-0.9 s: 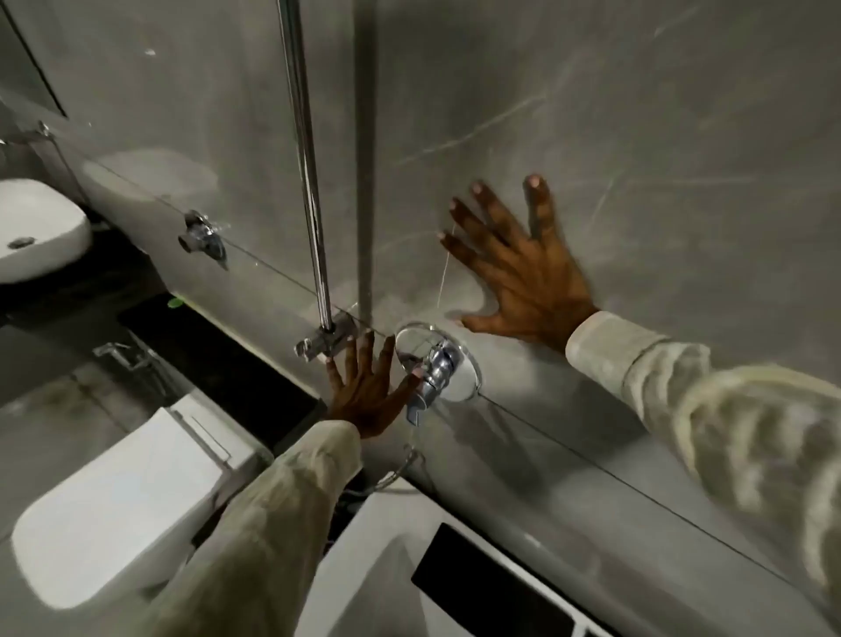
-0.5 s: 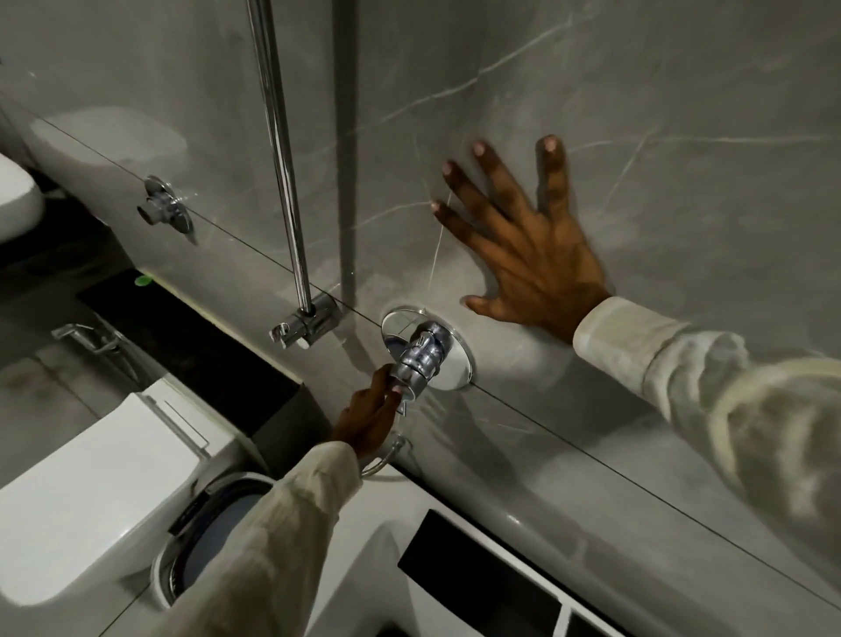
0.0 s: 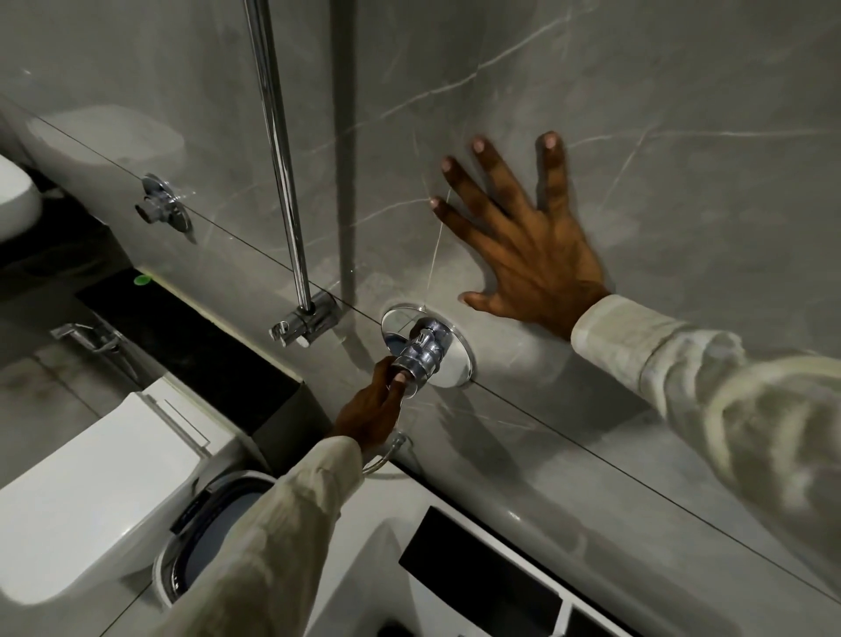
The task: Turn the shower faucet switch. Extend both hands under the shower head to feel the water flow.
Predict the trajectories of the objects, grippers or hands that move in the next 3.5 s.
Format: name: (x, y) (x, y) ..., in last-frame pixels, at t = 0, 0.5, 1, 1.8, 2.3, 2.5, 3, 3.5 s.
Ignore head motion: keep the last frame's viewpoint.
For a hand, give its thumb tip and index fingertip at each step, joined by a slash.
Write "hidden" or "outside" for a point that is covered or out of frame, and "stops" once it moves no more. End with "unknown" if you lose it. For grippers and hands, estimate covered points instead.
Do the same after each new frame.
chrome shower faucet handle: (418, 360) (422, 353) (427, 346) (430, 346) (429, 345) (428, 349) (405, 378) hidden
left hand: (404, 372)/(399, 360) (416, 359)/(407, 336) (419, 348)/(419, 333) (422, 360)/(423, 327) (423, 362)/(433, 342) (424, 362)/(436, 336) (298, 382)/(262, 284) unknown
right hand: (466, 294)/(433, 190) (463, 297)/(430, 191) (462, 295)/(432, 191) (461, 295)/(433, 190) (462, 295)/(431, 193) (461, 294)/(431, 191) (355, 311)/(324, 190) unknown

